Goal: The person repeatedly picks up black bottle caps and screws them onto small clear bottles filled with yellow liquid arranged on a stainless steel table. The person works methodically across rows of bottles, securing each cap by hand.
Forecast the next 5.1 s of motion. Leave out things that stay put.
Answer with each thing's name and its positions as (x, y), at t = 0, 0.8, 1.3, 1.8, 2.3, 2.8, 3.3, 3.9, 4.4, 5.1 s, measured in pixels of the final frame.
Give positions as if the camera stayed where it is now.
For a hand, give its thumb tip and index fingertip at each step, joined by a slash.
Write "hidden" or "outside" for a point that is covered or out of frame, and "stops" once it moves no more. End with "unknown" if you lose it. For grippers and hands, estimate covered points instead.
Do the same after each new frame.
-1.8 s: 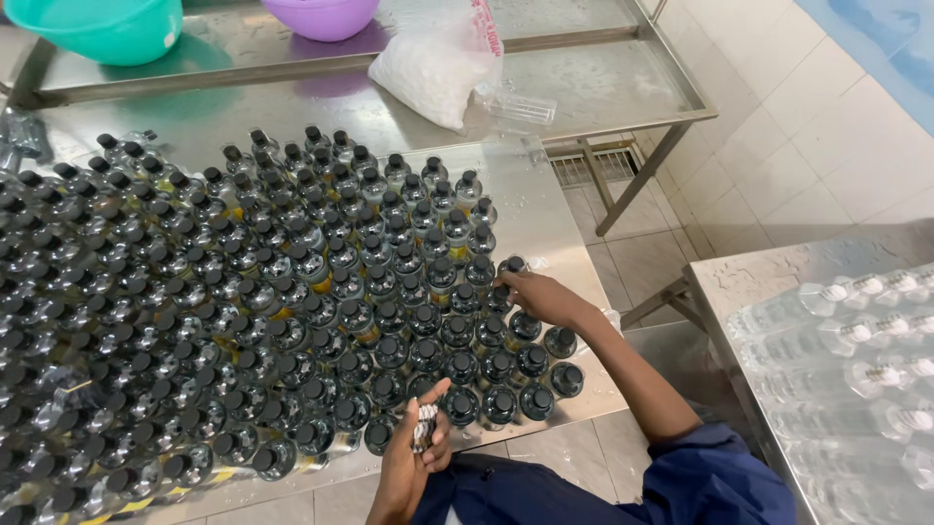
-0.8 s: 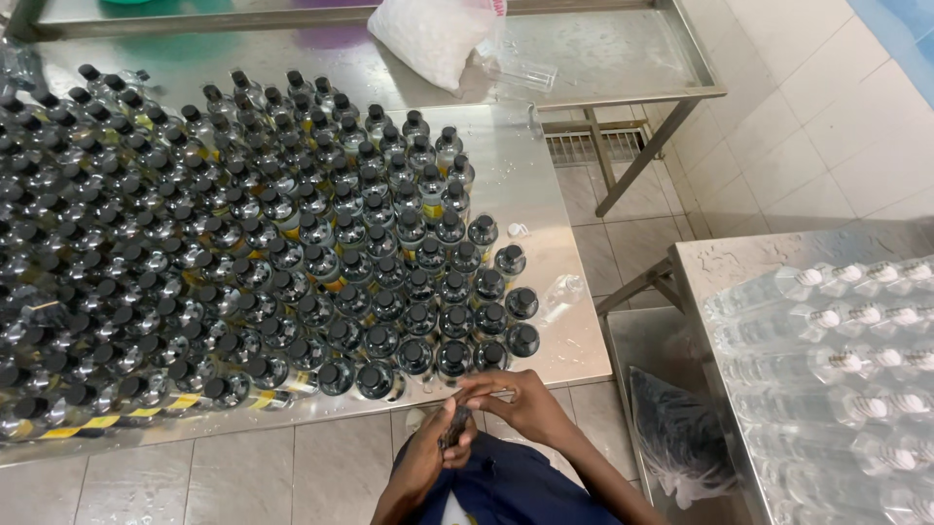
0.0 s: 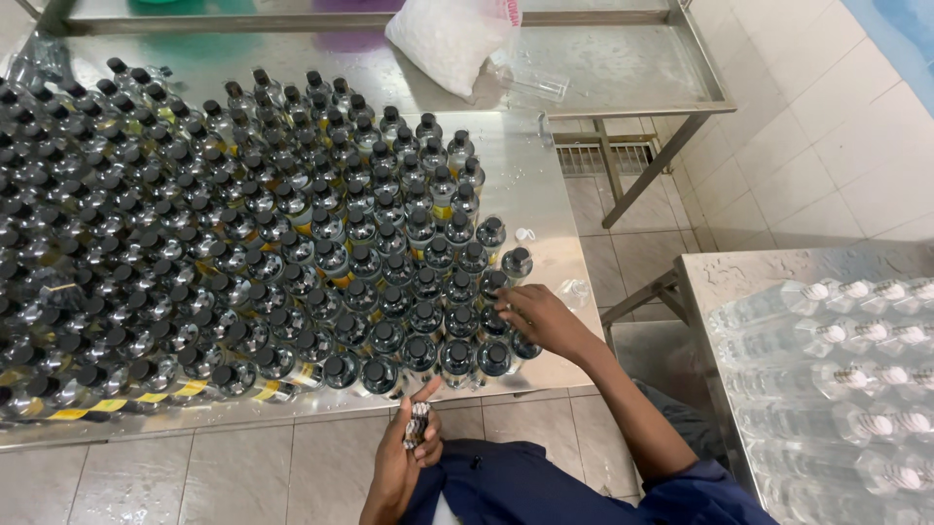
stack of black printed shrink sleeves: (416, 426) (428, 406) (457, 429) (441, 422) (437, 418) (449, 427) (437, 421) (417, 413) (429, 417) (426, 403)
clear and black shrink sleeve: hidden hidden (464, 405) (487, 345) (497, 355) hidden hidden hidden hidden hidden
clear and black shrink sleeve: hidden hidden hidden hidden hidden hidden (449, 387) (462, 354) hidden hidden
left hand: (406, 398)/(437, 378) (419, 379)/(450, 361) (455, 400)/(484, 402) (436, 393)/(466, 382) (431, 391)/(462, 380) (445, 392)/(466, 403) (431, 391)/(463, 390) (408, 385)/(438, 371) (421, 382)/(443, 398) (419, 371)/(454, 369)
right hand: (501, 319)/(496, 307) (466, 377)/(458, 354) (468, 406)/(462, 383) (498, 347)/(485, 334) (500, 367)/(500, 363) (458, 418)/(451, 385) (459, 382)/(451, 368) (462, 362)/(460, 360) (432, 400)/(425, 379) (444, 372)/(422, 357)

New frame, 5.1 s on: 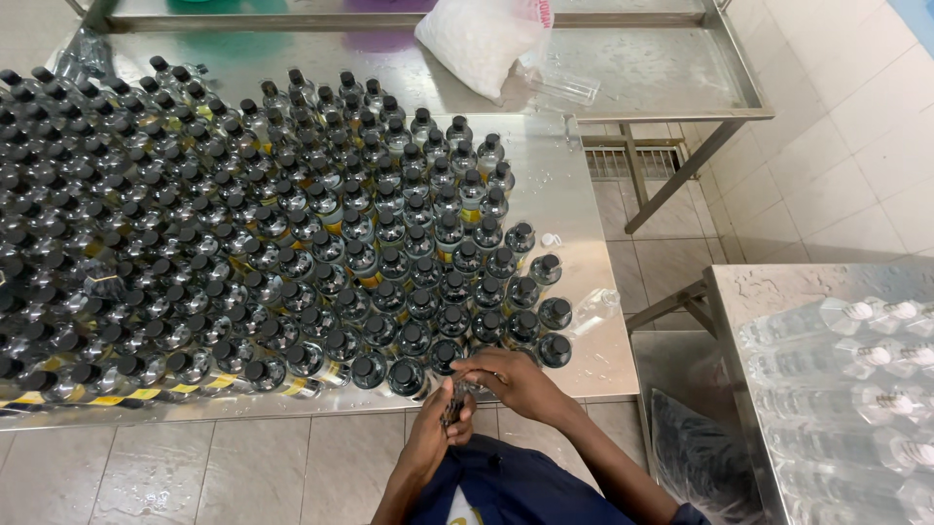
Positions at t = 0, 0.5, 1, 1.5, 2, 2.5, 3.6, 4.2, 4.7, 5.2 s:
stack of black printed shrink sleeves: (452, 408) (434, 403) (432, 403) (432, 405) (428, 409) (421, 415) (458, 432) (514, 464) (481, 453) (409, 413)
clear and black shrink sleeve: (457, 379) (490, 320) (499, 316) (496, 319) (494, 321) (492, 323) hidden hidden hidden hidden
clear and black shrink sleeve: hidden hidden hidden hidden hidden hidden hidden (517, 441) (487, 425) (481, 281)
left hand: (447, 377)/(481, 375) (425, 377)/(452, 362) (423, 378)/(452, 363) (423, 379)/(454, 364) (417, 385)/(449, 369) (410, 390)/(441, 373) (453, 404)/(482, 392) (506, 432)/(528, 427) (474, 424)/(504, 412) (397, 388)/(429, 368)
right hand: (471, 378)/(450, 362) (499, 321)/(487, 315) (498, 318)/(502, 317) (502, 325)/(492, 310) (495, 325)/(496, 327) (494, 333)/(495, 324) (582, 384)/(599, 356) (513, 457)/(507, 426) (502, 419)/(490, 401) (493, 283)/(477, 274)

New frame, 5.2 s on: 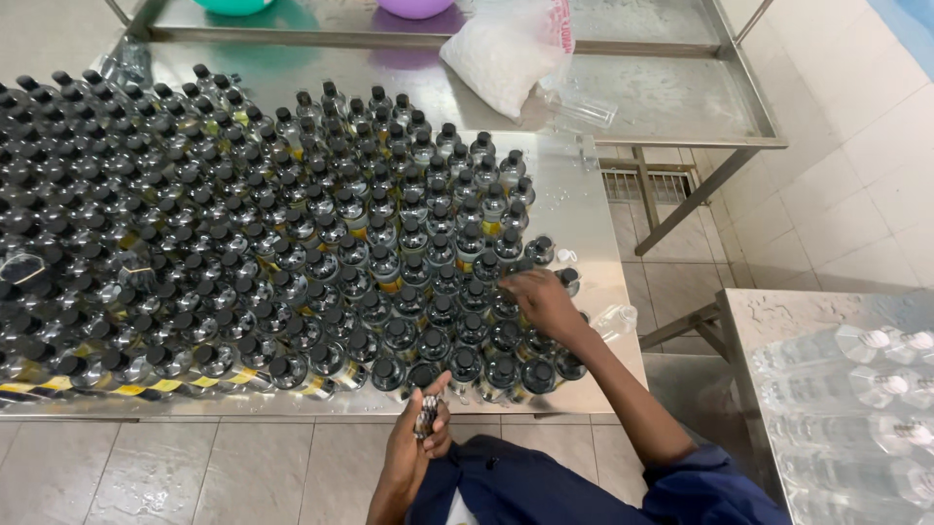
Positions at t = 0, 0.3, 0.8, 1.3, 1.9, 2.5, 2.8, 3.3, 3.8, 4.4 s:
stack of black printed shrink sleeves: (426, 417) (412, 397) (391, 389) (364, 390) (376, 392) (384, 417) (390, 430) (433, 433) (429, 455) (353, 425)
clear and black shrink sleeve: (501, 290) (498, 279) (517, 293) (520, 294) (517, 295) (514, 294) (508, 287) hidden hidden hidden
clear and black shrink sleeve: hidden hidden hidden hidden hidden hidden hidden hidden (437, 428) (457, 345)
left hand: (417, 390)/(447, 374) (404, 370)/(437, 359) (385, 360)/(422, 356) (358, 362)/(399, 358) (369, 363)/(405, 356) (372, 390)/(408, 378) (378, 403)/(413, 388) (421, 407)/(446, 422) (432, 425)/(461, 432) (351, 400)/(389, 395)
right hand: (512, 293)/(497, 283) (509, 280)/(497, 268) (521, 296)/(514, 295) (528, 294)/(520, 299) (518, 301)/(514, 299) (516, 304)/(517, 298) (513, 307)/(504, 285) (440, 429)/(424, 414) (445, 435)/(428, 409) (465, 351)/(457, 335)

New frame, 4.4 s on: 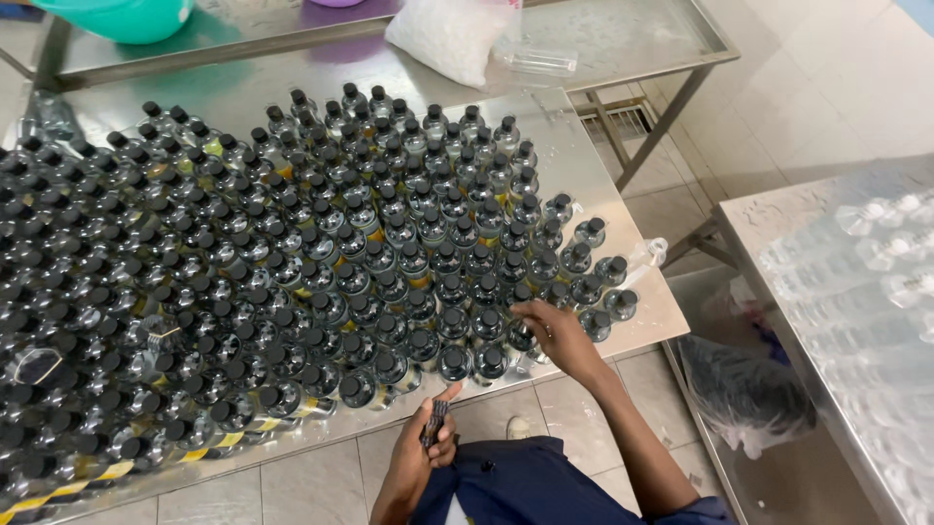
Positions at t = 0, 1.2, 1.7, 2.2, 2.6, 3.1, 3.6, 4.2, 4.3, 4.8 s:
stack of black printed shrink sleeves: (433, 423) (386, 445) (437, 415) (491, 409) (493, 399) (465, 399) (448, 393) (455, 378) (461, 390) (458, 393)
clear and black shrink sleeve: hidden hidden hidden (490, 383) (523, 312) (516, 291) (520, 291) hidden hidden hidden
left hand: (428, 400)/(456, 386) (380, 421)/(414, 408) (431, 391)/(463, 381) (490, 377)/(505, 383) (483, 378)/(510, 363) (453, 380)/(480, 364) (437, 370)/(467, 357) (447, 354)/(468, 377) (452, 358)/(465, 384) (456, 364)/(470, 381)
right hand: (524, 322)/(512, 310) (527, 334)/(530, 323) (521, 347)/(517, 320) (494, 401)/(480, 374) (531, 310)/(521, 304) (528, 290)/(511, 286) (520, 299)/(519, 291) (466, 374)/(460, 352) (459, 374)/(448, 358) (467, 370)/(457, 355)

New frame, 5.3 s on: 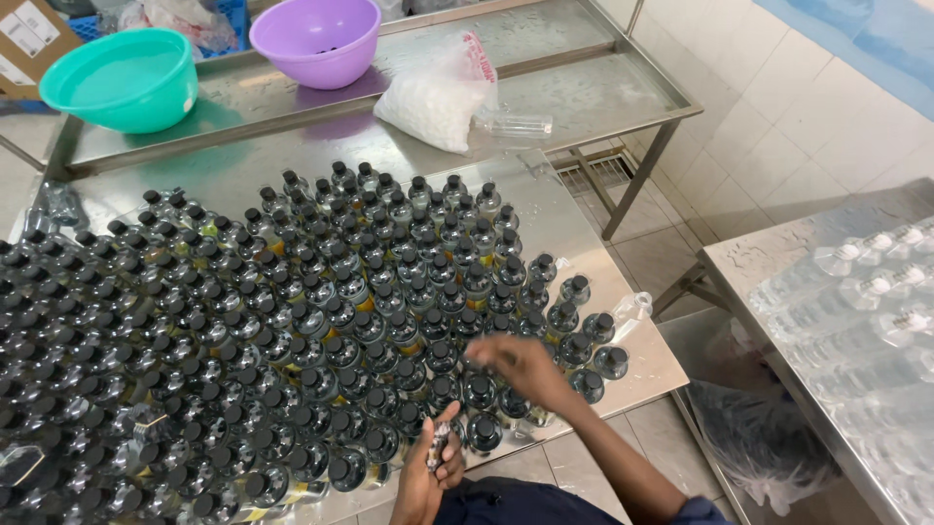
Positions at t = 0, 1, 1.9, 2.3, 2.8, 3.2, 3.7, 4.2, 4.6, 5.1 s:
stack of black printed shrink sleeves: (438, 445) (422, 456) (444, 457) (433, 455) (389, 481) (383, 485) (376, 485) (375, 490) (375, 494) (417, 464)
clear and black shrink sleeve: (471, 362) (500, 317) hidden hidden hidden hidden hidden hidden hidden hidden
clear and black shrink sleeve: hidden hidden (445, 431) (468, 371) (500, 288) (494, 280) (504, 278) (508, 284) (505, 286) hidden
left hand: (426, 420)/(452, 408) (408, 429)/(436, 414) (435, 428)/(461, 415) (421, 427)/(448, 410) (374, 456)/(404, 432) (368, 460)/(398, 436) (361, 462)/(391, 437) (358, 465)/(390, 439) (360, 469)/(392, 445) (401, 446)/(424, 415)
right hand: (482, 358)/(474, 361) (509, 333)/(498, 314) (454, 448)/(430, 418) (476, 361)/(469, 363) (503, 288)/(495, 287) (503, 277)/(493, 277) (509, 273)/(505, 280) (525, 284)/(510, 293) (511, 301)/(499, 279) (436, 455)/(420, 434)

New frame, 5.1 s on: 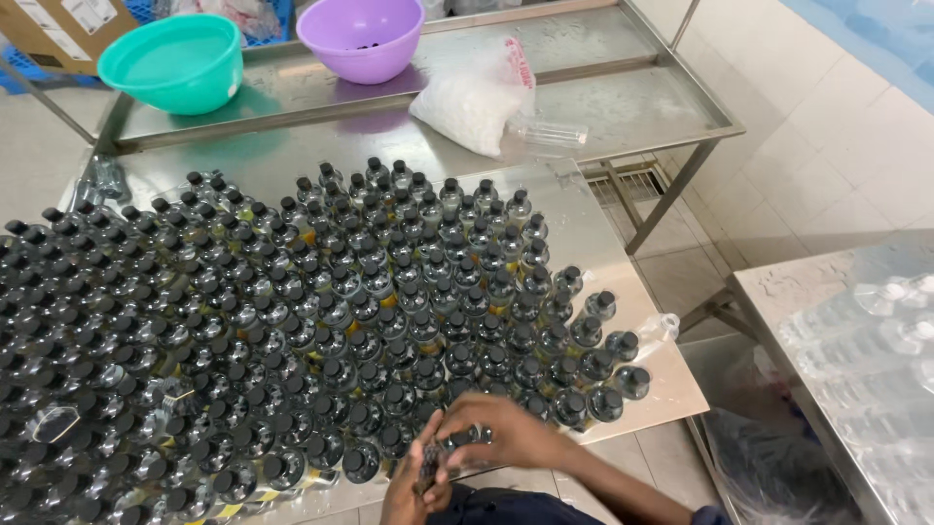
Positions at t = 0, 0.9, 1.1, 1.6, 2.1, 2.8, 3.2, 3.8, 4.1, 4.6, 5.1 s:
stack of black printed shrink sleeves: (428, 465) (424, 478) (400, 491) outside (371, 508) (365, 524) (430, 485) (439, 486) (404, 499) outside (398, 495)
clear and black shrink sleeve: hidden (436, 415) (459, 298) (464, 258) (472, 259) (468, 261) hidden hidden hidden hidden hidden
clear and black shrink sleeve: hidden hidden hidden hidden hidden hidden hidden (466, 428) (473, 282) (480, 293) hidden
left hand: (413, 446)/(437, 417) (416, 447)/(440, 428) (387, 465)/(412, 443) (352, 504)/(380, 473) (356, 484)/(386, 457) (350, 497)/(382, 471) (417, 457)/(448, 439) (430, 454)/(460, 438) (390, 472)/(420, 451) (338, 504)/(371, 475) (383, 470)/(412, 446)
right hand: (451, 460)/(436, 438) (446, 415)/(436, 408) (469, 291)/(459, 293) (468, 257)/(462, 253) (473, 261)/(473, 265) (472, 277)/(468, 255) (426, 479)/(415, 459) (471, 416)/(464, 413) (476, 279)/(468, 272) (477, 297)/(479, 295) (457, 333)/(452, 322)

